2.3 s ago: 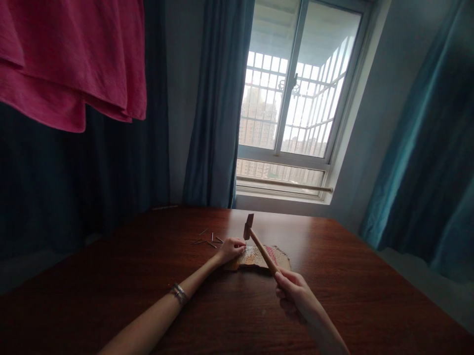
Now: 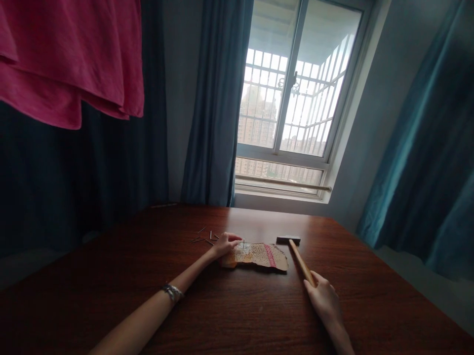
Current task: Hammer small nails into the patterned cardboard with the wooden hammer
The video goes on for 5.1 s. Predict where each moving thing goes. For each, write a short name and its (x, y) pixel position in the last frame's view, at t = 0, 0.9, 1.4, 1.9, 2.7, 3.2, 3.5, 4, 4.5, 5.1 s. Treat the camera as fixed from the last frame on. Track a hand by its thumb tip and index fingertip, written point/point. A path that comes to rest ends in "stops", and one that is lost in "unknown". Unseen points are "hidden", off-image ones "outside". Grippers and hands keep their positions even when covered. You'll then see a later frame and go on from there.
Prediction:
small metal nail: hidden hidden hidden (221, 223) (253, 233) (248, 241) stops
left hand: (239, 242)/(242, 241) (203, 227)/(204, 227) (199, 231)/(201, 231) (221, 223)/(221, 224) (249, 230)/(249, 231) (238, 240)/(245, 234) (240, 242)/(246, 237) (247, 243)/(247, 240) stops
right hand: (308, 281)/(308, 273) (310, 282)/(314, 273) (311, 278)/(309, 274) (300, 262)/(295, 257) (256, 231)/(252, 232) (249, 239)/(247, 241) (248, 241)/(245, 242) (248, 245)/(246, 247) (249, 245)/(246, 246) (303, 274)/(306, 277)

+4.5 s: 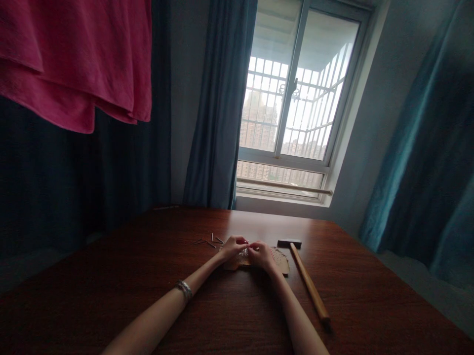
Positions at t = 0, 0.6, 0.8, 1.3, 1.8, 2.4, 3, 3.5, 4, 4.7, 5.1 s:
wooden-handled hammer: (306, 277) (303, 270) (301, 268) (274, 261) (268, 262) stops
right hand: (251, 247)/(248, 248) (305, 277)/(308, 280) (304, 273)/(304, 279) (279, 262)/(280, 272) (272, 261)/(274, 274) (272, 261)/(274, 275) (272, 261)/(273, 274) (272, 262)/(272, 275) (273, 260)/(274, 272) (269, 261)/(270, 274) (268, 261)/(269, 275)

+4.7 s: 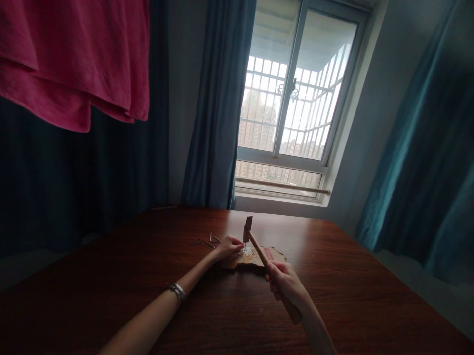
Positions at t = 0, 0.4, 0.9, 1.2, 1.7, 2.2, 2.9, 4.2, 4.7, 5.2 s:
wooden-handled hammer: (266, 262) (267, 261) (288, 267) (306, 274) (303, 278) (304, 279) stops
small metal nail: hidden hidden hidden hidden hidden hidden (195, 240) (249, 238) (249, 245) (248, 247)
left hand: (245, 246)/(244, 250) (245, 246)/(244, 250) (243, 249)/(245, 249) (242, 249)/(245, 247) (242, 250)/(245, 247) (225, 229)/(229, 228) (192, 243)/(193, 242) (249, 240)/(249, 242) (240, 240)/(246, 232) (241, 245)/(247, 236)
right hand: (268, 261)/(269, 274) (267, 261)/(268, 275) (283, 265)/(281, 261) (305, 273)/(302, 269) (304, 277)/(302, 272) unknown

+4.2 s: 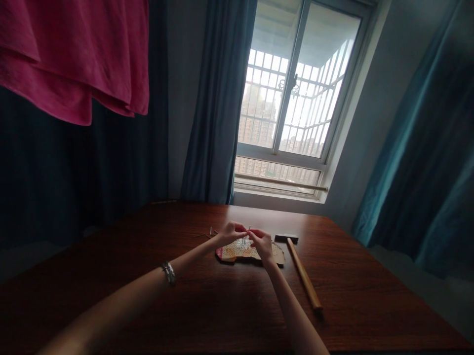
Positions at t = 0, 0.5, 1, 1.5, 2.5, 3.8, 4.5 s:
wooden-handled hammer: (301, 271) (301, 271) (301, 271) (301, 271) (300, 270) (274, 256) (272, 253)
small metal nail: (248, 232) (247, 238) stops
left hand: (248, 233)/(248, 235) (240, 234)/(245, 226) (240, 238)/(246, 230) (248, 240)/(248, 237) (248, 240)/(247, 239) stops
right hand: (251, 231)/(248, 231) (249, 236)/(247, 236) (249, 238)/(246, 239) (249, 242)/(246, 242) (302, 277)/(307, 281) (281, 271)/(281, 274) (280, 269)/(279, 273)

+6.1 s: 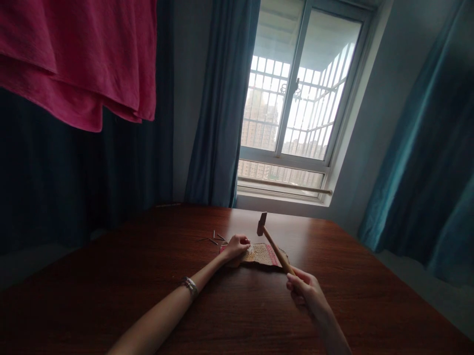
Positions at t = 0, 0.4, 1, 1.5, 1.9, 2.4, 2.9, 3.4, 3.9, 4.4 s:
wooden-handled hammer: (281, 258) (305, 261) (306, 264) (306, 268) stops
small metal nail: hidden hidden hidden hidden hidden hidden (216, 231) (252, 223) (263, 231) (262, 239)
left hand: (251, 245)/(250, 245) (251, 245)/(250, 245) (251, 245)/(250, 245) (251, 245)/(250, 244) (248, 245)/(250, 233) (214, 231)/(210, 233) (215, 232)/(213, 232) (252, 222)/(251, 225) (261, 229)/(260, 231) (238, 265)/(247, 241)
right hand: (289, 273)/(285, 272) (306, 272)/(305, 266) (311, 276)/(311, 269) (310, 280)/(312, 275) (283, 246)/(282, 240) (271, 244)/(269, 243) (272, 243)/(270, 243) (266, 233)/(262, 231) (264, 234)/(263, 231) (263, 237)/(262, 236)

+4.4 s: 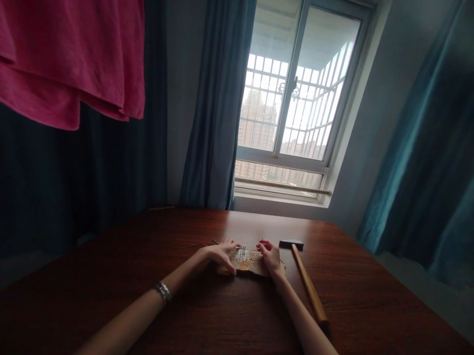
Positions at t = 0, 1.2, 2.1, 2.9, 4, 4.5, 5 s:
wooden-handled hammer: (307, 278) (307, 278) (307, 278) (305, 277) (282, 266) (274, 266) (272, 267)
left hand: (233, 274)/(243, 247) (246, 252)/(246, 236) (252, 246)/(251, 245) stops
right hand: (260, 243)/(259, 242) (253, 245)/(250, 245) (253, 248)/(249, 250) (309, 290)/(313, 288) (291, 285)/(286, 280) (285, 285)/(279, 277) (282, 285)/(275, 279)

